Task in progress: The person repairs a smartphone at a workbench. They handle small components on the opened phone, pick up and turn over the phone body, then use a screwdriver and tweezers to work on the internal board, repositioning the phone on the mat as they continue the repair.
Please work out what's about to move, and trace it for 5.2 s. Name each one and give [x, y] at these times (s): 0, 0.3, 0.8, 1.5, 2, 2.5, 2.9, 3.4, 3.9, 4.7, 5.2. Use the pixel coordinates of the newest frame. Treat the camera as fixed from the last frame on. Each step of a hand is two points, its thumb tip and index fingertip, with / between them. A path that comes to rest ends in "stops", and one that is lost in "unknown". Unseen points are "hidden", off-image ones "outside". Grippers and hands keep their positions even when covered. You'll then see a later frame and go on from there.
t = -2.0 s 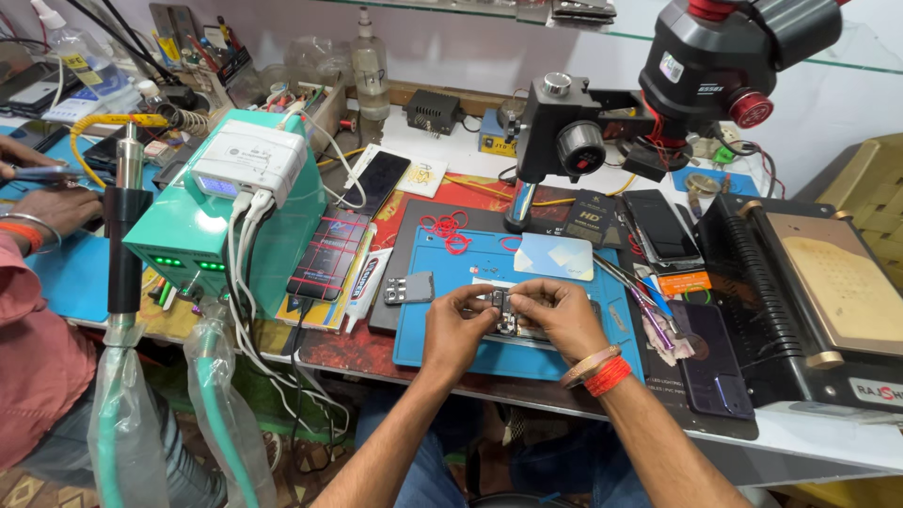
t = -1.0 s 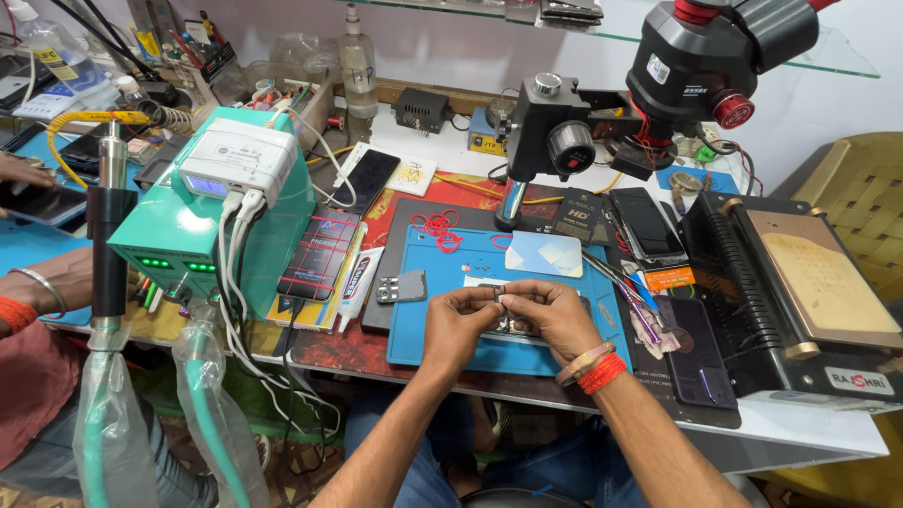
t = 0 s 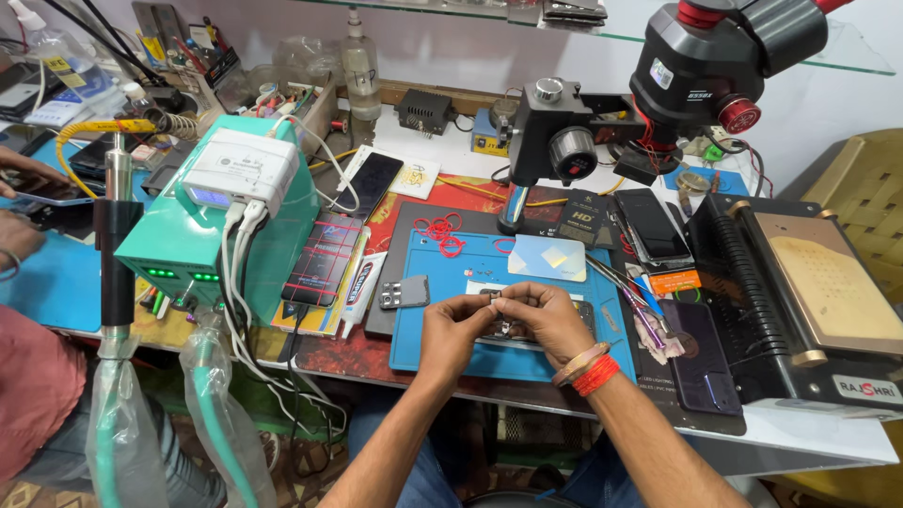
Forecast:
small SIM tray: [492, 299] [473, 299] [467, 300] [475, 314] [472, 314] [474, 317] [472, 310] [476, 313] [471, 315] [478, 313] [478, 310]
left hand: [493, 308]/[493, 303] [473, 308]/[476, 303] [465, 307]/[466, 302] [473, 326]/[474, 322] [467, 320]/[469, 318] [468, 320]/[474, 322] [469, 317]/[472, 313] [478, 325]/[474, 313] [471, 329]/[469, 309] [478, 329]/[477, 316] [479, 328]/[478, 317]
right hand: [501, 301]/[500, 301] [483, 303]/[481, 302] [476, 303]/[473, 305] [485, 319]/[482, 321] [485, 322]/[477, 315] [486, 325]/[479, 312] [482, 320]/[475, 305] [483, 319]/[483, 316] [490, 313]/[481, 294] [488, 316]/[489, 311] [482, 314]/[485, 307]

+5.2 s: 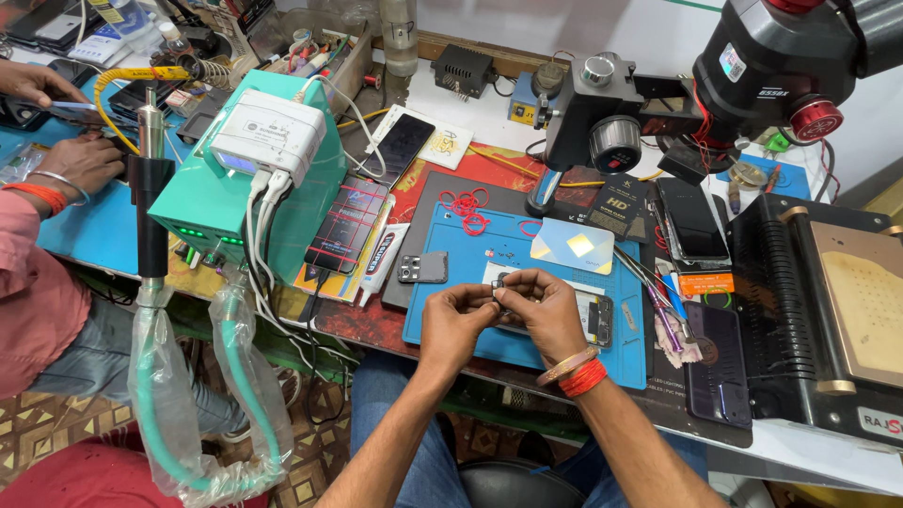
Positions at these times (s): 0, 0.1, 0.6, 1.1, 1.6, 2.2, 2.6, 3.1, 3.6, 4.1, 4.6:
red and white SIM card: [490, 254] [490, 254] [490, 254] [490, 254] [491, 257] [496, 275] [499, 289] [499, 295] [503, 294] [497, 292] [490, 290]
left hand: [496, 304]/[496, 293] [495, 304]/[495, 292] [493, 297]/[492, 290] [480, 294]/[483, 294] [480, 295]/[481, 292] [483, 298]/[484, 295] [488, 299]/[488, 295] [496, 301]/[497, 299] [500, 303]/[499, 301] [494, 296]/[496, 295] [487, 297]/[488, 295]
right hand: [500, 291]/[504, 284] [500, 291]/[503, 283] [506, 291]/[505, 285] [503, 262]/[500, 250] [493, 261]/[487, 251] [494, 243]/[497, 240] [506, 289]/[503, 284] [506, 293]/[505, 284] [506, 294]/[505, 285] [513, 283]/[505, 282] [502, 314]/[497, 308]

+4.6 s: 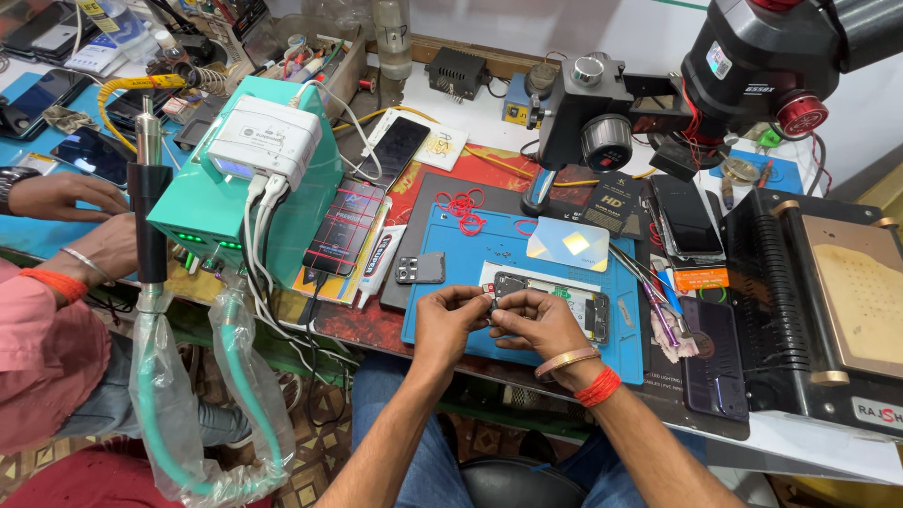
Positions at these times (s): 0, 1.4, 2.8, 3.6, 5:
opened smartphone: [550, 308] [550, 308] [520, 257] [462, 271] [456, 272]
small SIM tray: [490, 294] [520, 298] [614, 270] [530, 302] [525, 305]
red and white SIM card: [488, 289] [519, 295] [614, 270] [532, 303] hidden
left hand: [485, 297]/[486, 295] [505, 314]/[498, 300] [509, 294]/[512, 256] [468, 268]/[483, 245] [474, 274]/[478, 244]
right hand: [500, 313]/[496, 308] [537, 303]/[533, 303] [633, 279]/[625, 279] [548, 310]/[542, 312] [538, 306]/[533, 307]

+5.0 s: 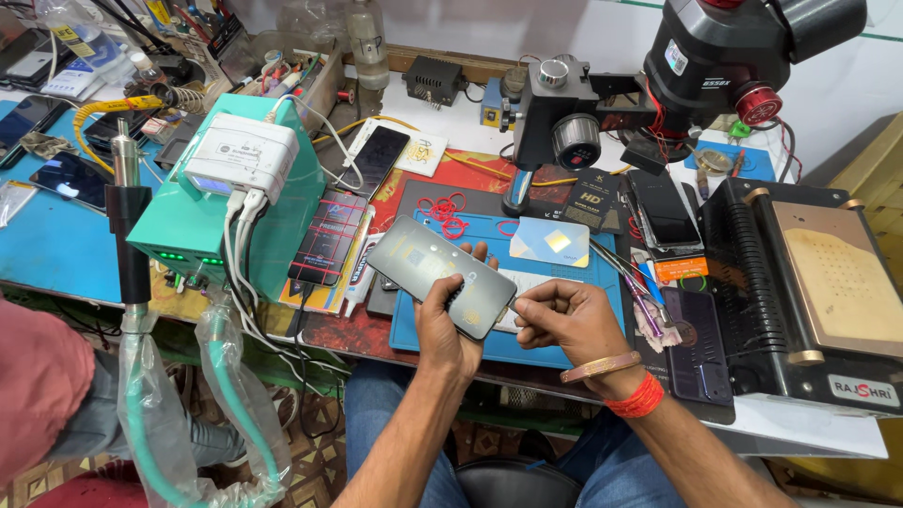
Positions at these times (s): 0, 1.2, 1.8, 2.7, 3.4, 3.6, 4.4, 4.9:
opened smartphone: [442, 275] [441, 287] [451, 292] [443, 287] [447, 288] [447, 289] [446, 288] [436, 276]
small SIM tray: [512, 305] [510, 308] [509, 314] [496, 312] [500, 315] [501, 317] [502, 320] hidden
right hand: [525, 304]/[520, 306] [524, 302]/[518, 298] [523, 303]/[510, 281] [507, 314]/[504, 286] [513, 308]/[507, 273] [517, 308]/[508, 277] [519, 309]/[510, 279] [520, 302]/[506, 290]

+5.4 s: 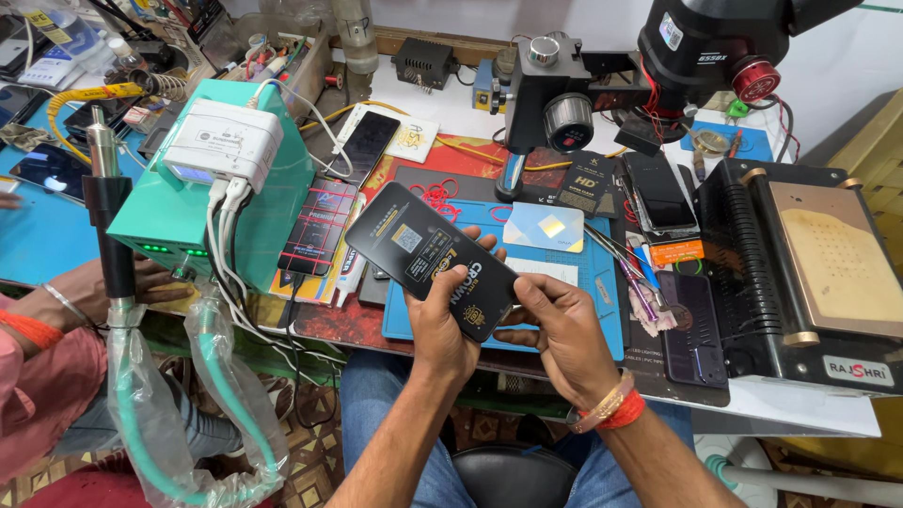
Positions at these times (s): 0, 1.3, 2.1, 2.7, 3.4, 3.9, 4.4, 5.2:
opened smartphone: [432, 261] [514, 293] [528, 299] stops
purple precision screwdriver: [643, 296] [643, 296] [635, 278] [629, 244] [585, 257] [577, 259] [571, 265] [561, 267]
left hand: [462, 269]/[460, 230] [491, 330]/[479, 255] [470, 250]/[466, 236] [487, 245]/[482, 241] [494, 266]/[492, 246] [501, 278]/[500, 251] [507, 288]/[509, 259] [512, 295]/[517, 266]
right hand: [527, 287]/[507, 289] [531, 342]/[529, 277] [634, 296]/[649, 296] [642, 258]/[645, 257] [577, 264]/[580, 260] [573, 262]/[574, 262] [567, 262]/[566, 268] [557, 265]/[557, 270]

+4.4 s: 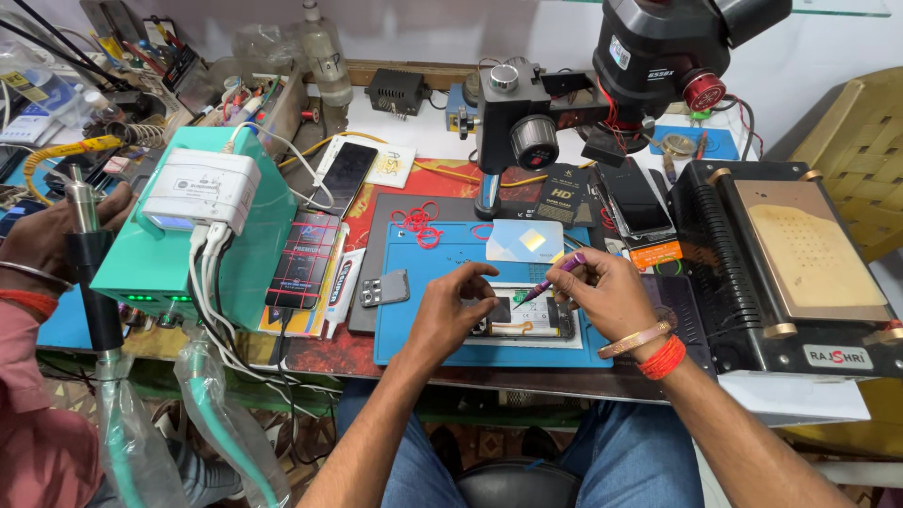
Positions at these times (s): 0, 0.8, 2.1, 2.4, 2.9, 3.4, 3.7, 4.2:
purple precision screwdriver: [552, 278] [543, 282] [529, 276] [520, 275] [511, 278] [501, 292] [497, 295] [493, 292]
left hand: [496, 304]/[496, 275] [502, 310]/[504, 281] [487, 315]/[483, 289] [484, 316]/[480, 289] [485, 318]/[483, 292] [471, 336]/[483, 279] [469, 337]/[478, 280] [441, 304]/[442, 278]
right hand: [552, 273]/[552, 278] [542, 277]/[543, 282] [527, 274]/[529, 274] [519, 275]/[521, 272] [511, 281]/[513, 264] [500, 294]/[505, 278] [499, 297]/[496, 286] [492, 293]/[494, 275]

